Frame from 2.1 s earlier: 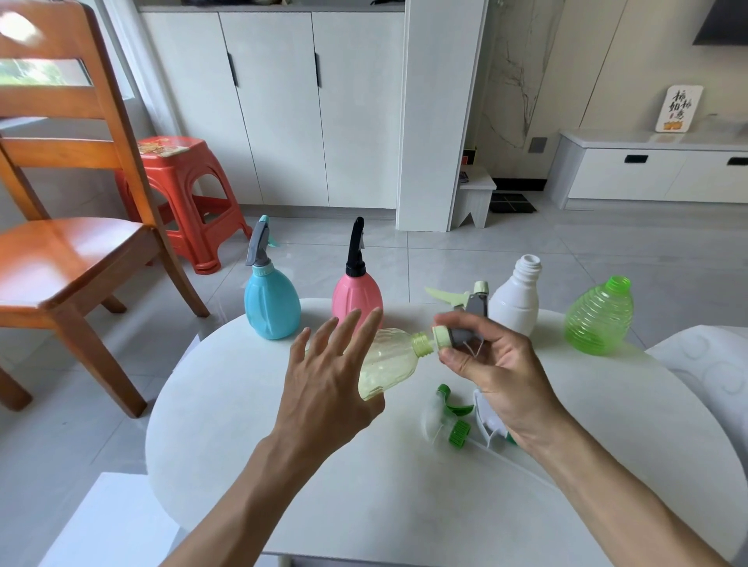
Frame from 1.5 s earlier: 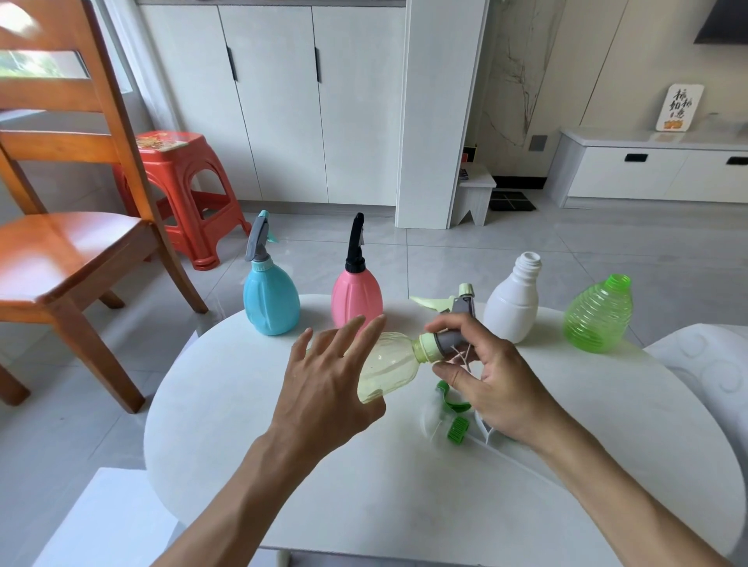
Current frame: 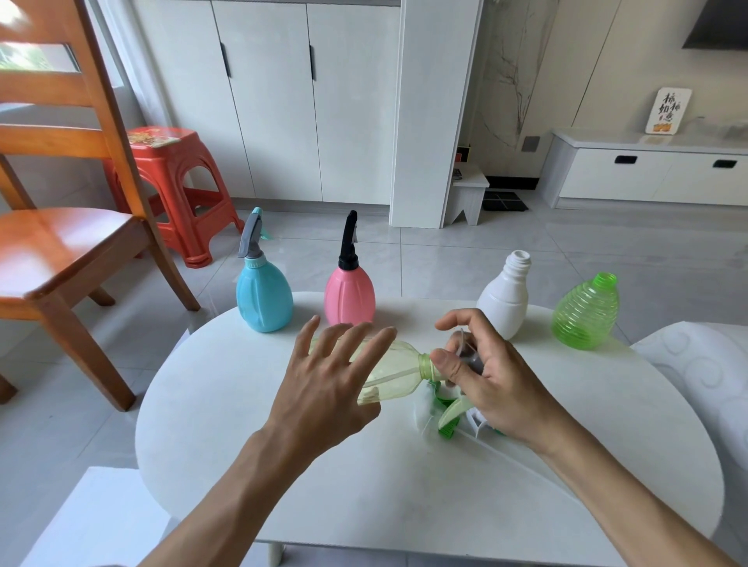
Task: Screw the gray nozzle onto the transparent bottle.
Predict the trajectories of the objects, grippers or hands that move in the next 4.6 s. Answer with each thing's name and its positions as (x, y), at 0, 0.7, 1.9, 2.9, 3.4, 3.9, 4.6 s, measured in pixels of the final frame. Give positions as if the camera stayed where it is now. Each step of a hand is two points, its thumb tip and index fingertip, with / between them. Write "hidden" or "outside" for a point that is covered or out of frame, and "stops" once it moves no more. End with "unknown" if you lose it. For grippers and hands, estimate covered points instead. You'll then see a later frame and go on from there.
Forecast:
transparent yellowish bottle: (380, 371) (378, 377) (357, 356) (404, 390) (405, 437) (411, 380) (403, 373)
gray spray nozzle: (465, 376) (463, 400) (467, 399) (429, 322) (421, 309) (439, 298) (434, 298)
left hand: (366, 407)/(381, 333) (369, 415)/(390, 327) (377, 375)/(396, 307) (424, 421)/(421, 344) (430, 436)/(425, 344) (440, 415)/(383, 313) (423, 417)/(369, 310)
right hand: (431, 356)/(434, 335) (428, 357)/(429, 347) (420, 369)/(422, 372) (423, 360)/(423, 356) (416, 342)/(409, 339) (428, 326)/(423, 322) (413, 326)/(404, 322)

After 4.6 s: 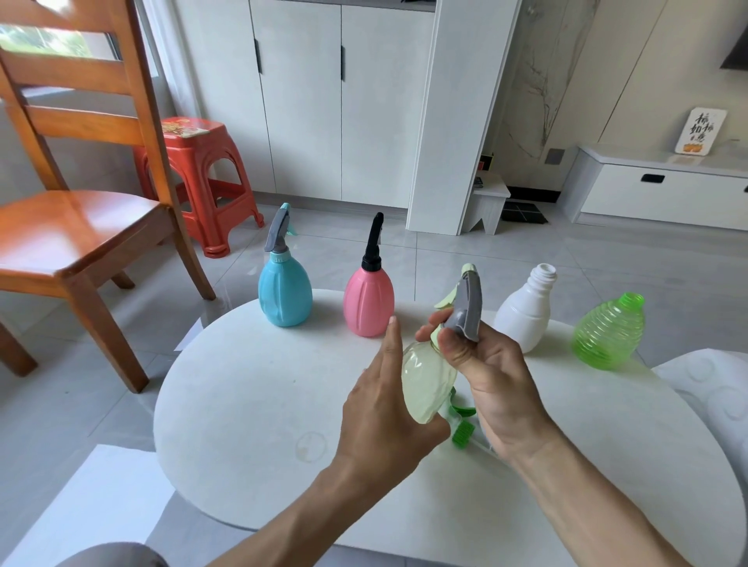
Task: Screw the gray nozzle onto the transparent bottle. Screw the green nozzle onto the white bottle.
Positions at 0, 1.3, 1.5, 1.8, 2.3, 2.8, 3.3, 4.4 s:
transparent yellowish bottle: (425, 379) (453, 310) (452, 311) (457, 307) stops
gray spray nozzle: (465, 306) (474, 239) stops
white bottle: (524, 311) (524, 311) (524, 311) (524, 311) (524, 311) (548, 318) (481, 389) (387, 350)
green and translucent spray nozzle: (460, 422) (460, 422) (460, 422) (460, 422) (460, 422) (460, 422) (460, 422) (533, 311)
left hand: (442, 424)/(395, 313) (423, 390)/(402, 317) (418, 390)/(402, 317) (427, 383)/(407, 312) (437, 385)/(418, 314) (455, 388)/(440, 316) (481, 435)/(469, 322) (383, 392)/(376, 308)
right hand: (441, 333)/(430, 328) (452, 271)/(467, 258) (452, 273)/(468, 256) (448, 287)/(481, 252) (532, 286)/(541, 256) (573, 295)/(566, 274) (510, 378)/(514, 351) (527, 345)/(549, 308)

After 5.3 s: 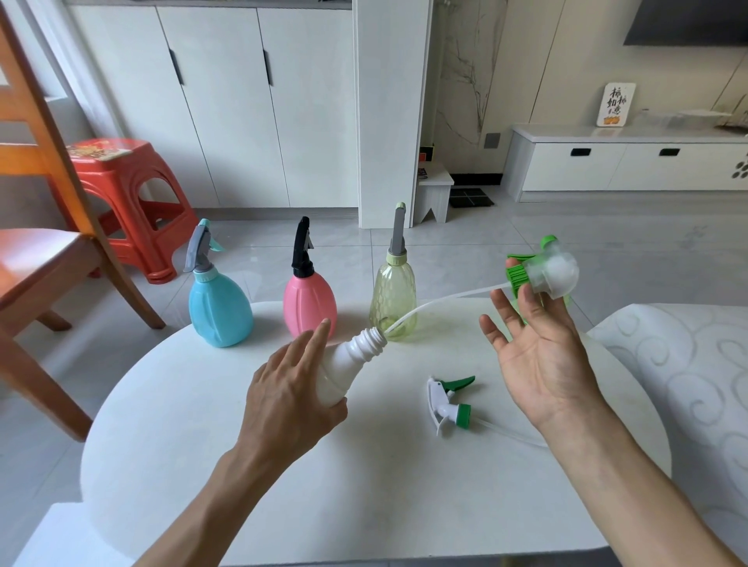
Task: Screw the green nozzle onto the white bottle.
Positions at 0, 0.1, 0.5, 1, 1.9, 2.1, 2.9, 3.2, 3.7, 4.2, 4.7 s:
white bottle: (340, 367) (340, 368) (350, 367) (353, 378) (352, 386) (348, 393) (353, 395) (354, 395) (356, 390) (362, 399) (369, 410)
green and translucent spray nozzle: (546, 270) (546, 268) (477, 305) (432, 334) (440, 370) (437, 382) (448, 385) (449, 385) (452, 389) (456, 409) (468, 428)
left hand: (341, 414)/(325, 326) (342, 413)/(327, 327) (349, 412)/(336, 325) (346, 409)/(341, 329) (343, 413)/(353, 335) (342, 421)/(356, 337) (343, 412)/(358, 337) (343, 412)/(359, 337) (345, 419)/(360, 335) (346, 427)/(365, 343) (358, 438)/(382, 352)
right hand: (521, 286)/(529, 259) (518, 287)/(525, 260) (444, 337)/(464, 287) (401, 364)/(427, 296) (419, 393)/(413, 366) (424, 395)/(410, 377) (412, 396)/(420, 349) (412, 389)/(420, 347) (413, 383)/(419, 348) (415, 391)/(415, 360) (426, 401)/(419, 383)

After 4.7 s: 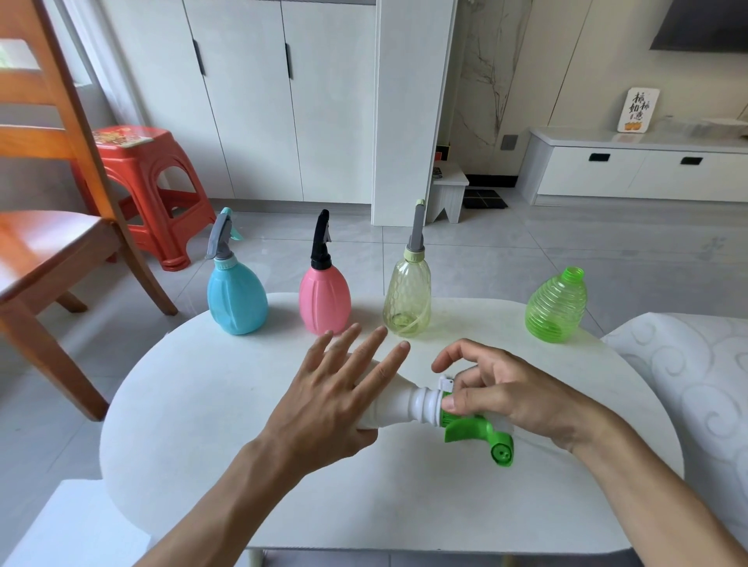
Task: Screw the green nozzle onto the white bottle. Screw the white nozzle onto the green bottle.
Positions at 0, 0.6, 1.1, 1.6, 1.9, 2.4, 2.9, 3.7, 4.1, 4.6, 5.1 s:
white bottle: (387, 401) (398, 382) (390, 397) (386, 399) (387, 401) (407, 379) (499, 289) (484, 299) (486, 298) stops
green and translucent spray nozzle: (480, 426) (454, 301) (435, 286) (436, 283) (431, 284) (451, 277) (520, 215) (504, 234) stops
green ribbed bottle: (556, 306) (556, 306) (556, 306) (556, 306) (556, 306) (556, 306) (556, 306) (556, 306) (556, 306) (556, 306) (575, 295)
left hand: (371, 429)/(399, 345) (417, 434)/(383, 307) (420, 436)/(417, 333) (417, 432)/(429, 349) (421, 434)/(424, 341) (437, 427)/(375, 307) (404, 394)/(379, 320) (396, 404)/(390, 338) (397, 405)/(390, 339) (408, 408)/(400, 340) (414, 417)/(407, 345)
right hand: (443, 395)/(436, 378) (454, 318)/(416, 298) (440, 312)/(409, 294) (433, 314)/(413, 302) (425, 322)/(410, 313) (442, 310)/(434, 284) (500, 241)/(511, 231) (483, 274)/(498, 274) (475, 287)/(501, 274) (550, 307)/(598, 293) (537, 295)/(574, 287)

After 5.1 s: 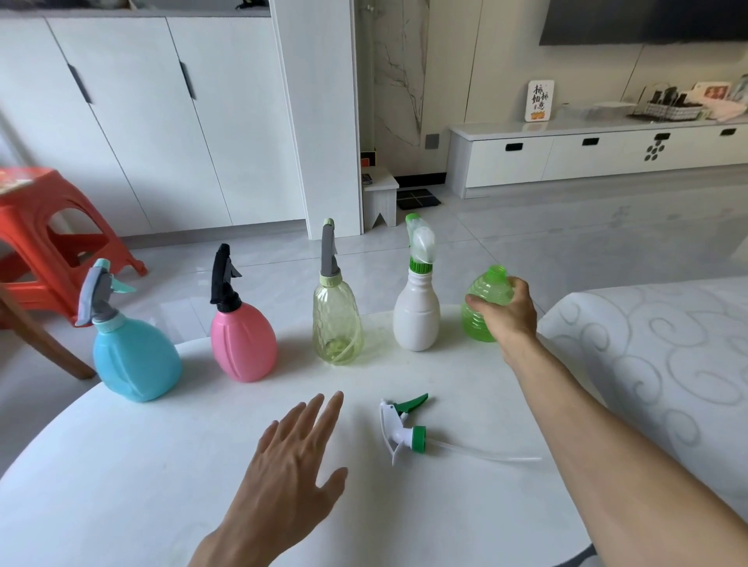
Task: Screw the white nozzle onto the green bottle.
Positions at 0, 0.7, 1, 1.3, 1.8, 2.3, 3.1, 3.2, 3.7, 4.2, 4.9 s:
green ribbed bottle: (486, 305) (354, 466) (313, 468) (293, 466) (286, 456) (291, 450) (304, 450) (300, 453) (287, 473) (287, 467) (280, 479)
white spray nozzle with green trigger: (399, 427) (399, 427) (399, 427) (399, 427) (390, 426) (473, 280) (387, 349) (374, 356) (384, 381) (380, 374) (384, 417)
left hand: (350, 463)/(330, 385) (390, 478)/(320, 337) (381, 487)/(331, 352) (360, 475)/(328, 364) (308, 478)/(309, 380) (310, 476)/(304, 380) (325, 467)/(310, 372) (325, 469)/(309, 373) (316, 476)/(317, 384) (315, 462)/(315, 378) (312, 469)/(323, 385)
right hand: (465, 298)/(499, 283) (392, 387)/(399, 349) (346, 444)/(334, 387) (374, 433)/(366, 369) (401, 434)/(397, 414) (460, 300)/(476, 271) (377, 384)/(377, 343) (366, 393)/(358, 360) (363, 423)/(361, 370) (349, 430)/(362, 315) (349, 437)/(352, 397)

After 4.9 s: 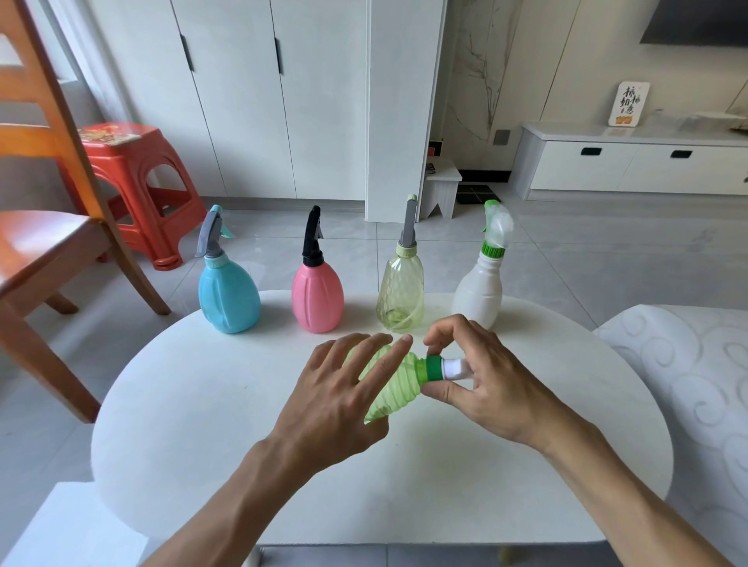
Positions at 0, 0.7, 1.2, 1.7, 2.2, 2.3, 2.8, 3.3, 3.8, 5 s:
green ribbed bottle: (390, 383) (395, 390) (395, 391) (402, 388) (413, 414) (416, 396) (420, 395) (415, 387) (414, 388) (565, 308)
white spray nozzle with green trigger: (456, 369) (465, 390) (466, 395) (477, 386) (456, 286) (448, 274) (461, 282) (449, 276) (446, 279) (604, 232)
left hand: (378, 408)/(399, 336) (379, 417)/(406, 343) (381, 417)/(406, 343) (396, 410)/(412, 331) (421, 428)/(443, 330) (429, 413)/(425, 321) (433, 428)/(396, 308) (433, 413)/(394, 295) (434, 413)/(382, 300) (414, 381)/(377, 317)
right hand: (421, 382)/(429, 348) (424, 376)/(429, 350) (423, 381)/(430, 351) (439, 344)/(440, 344) (455, 317)/(420, 310) (454, 311)/(426, 307) (456, 306)/(421, 305) (445, 306)/(421, 313) (440, 309)/(418, 318) (576, 256)/(582, 263)

